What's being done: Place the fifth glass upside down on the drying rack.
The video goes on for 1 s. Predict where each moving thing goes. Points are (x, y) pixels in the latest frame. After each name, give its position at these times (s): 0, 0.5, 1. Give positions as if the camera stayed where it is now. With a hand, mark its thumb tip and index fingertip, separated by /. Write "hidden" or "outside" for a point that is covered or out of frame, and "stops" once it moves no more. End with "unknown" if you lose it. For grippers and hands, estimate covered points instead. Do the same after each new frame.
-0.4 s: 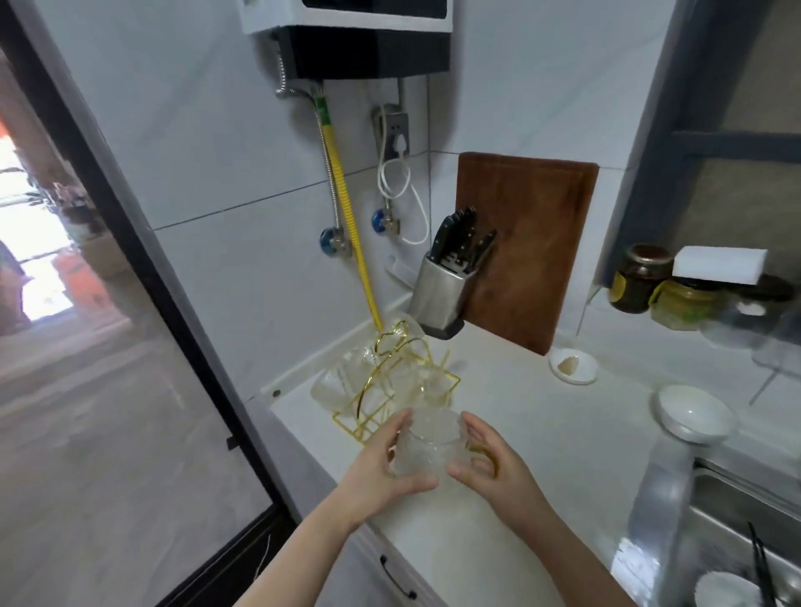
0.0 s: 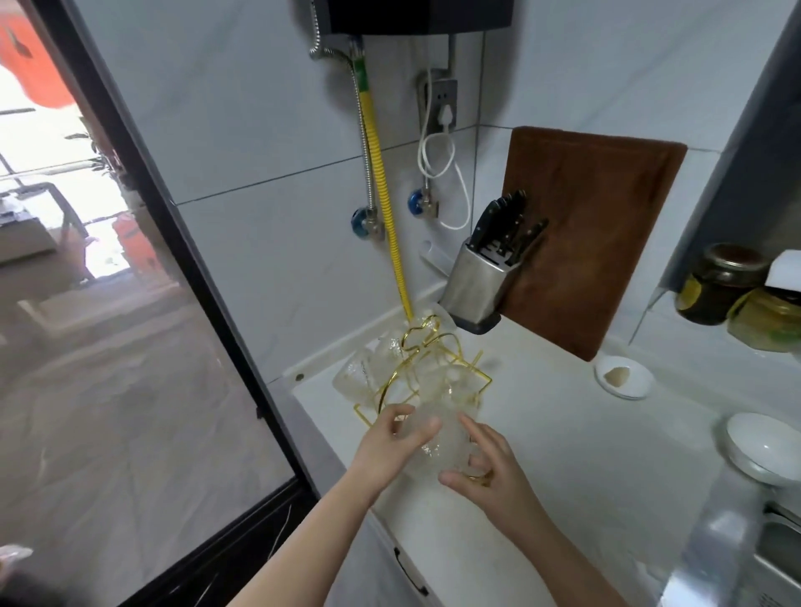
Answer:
clear glass mug with gold handle: (438, 441) (415, 412) (411, 433)
left hand: (443, 419)/(421, 410) (416, 389)/(409, 369) (415, 402)/(416, 385)
right hand: (438, 478)/(455, 417) (440, 405)/(430, 411) (436, 423)/(420, 429)

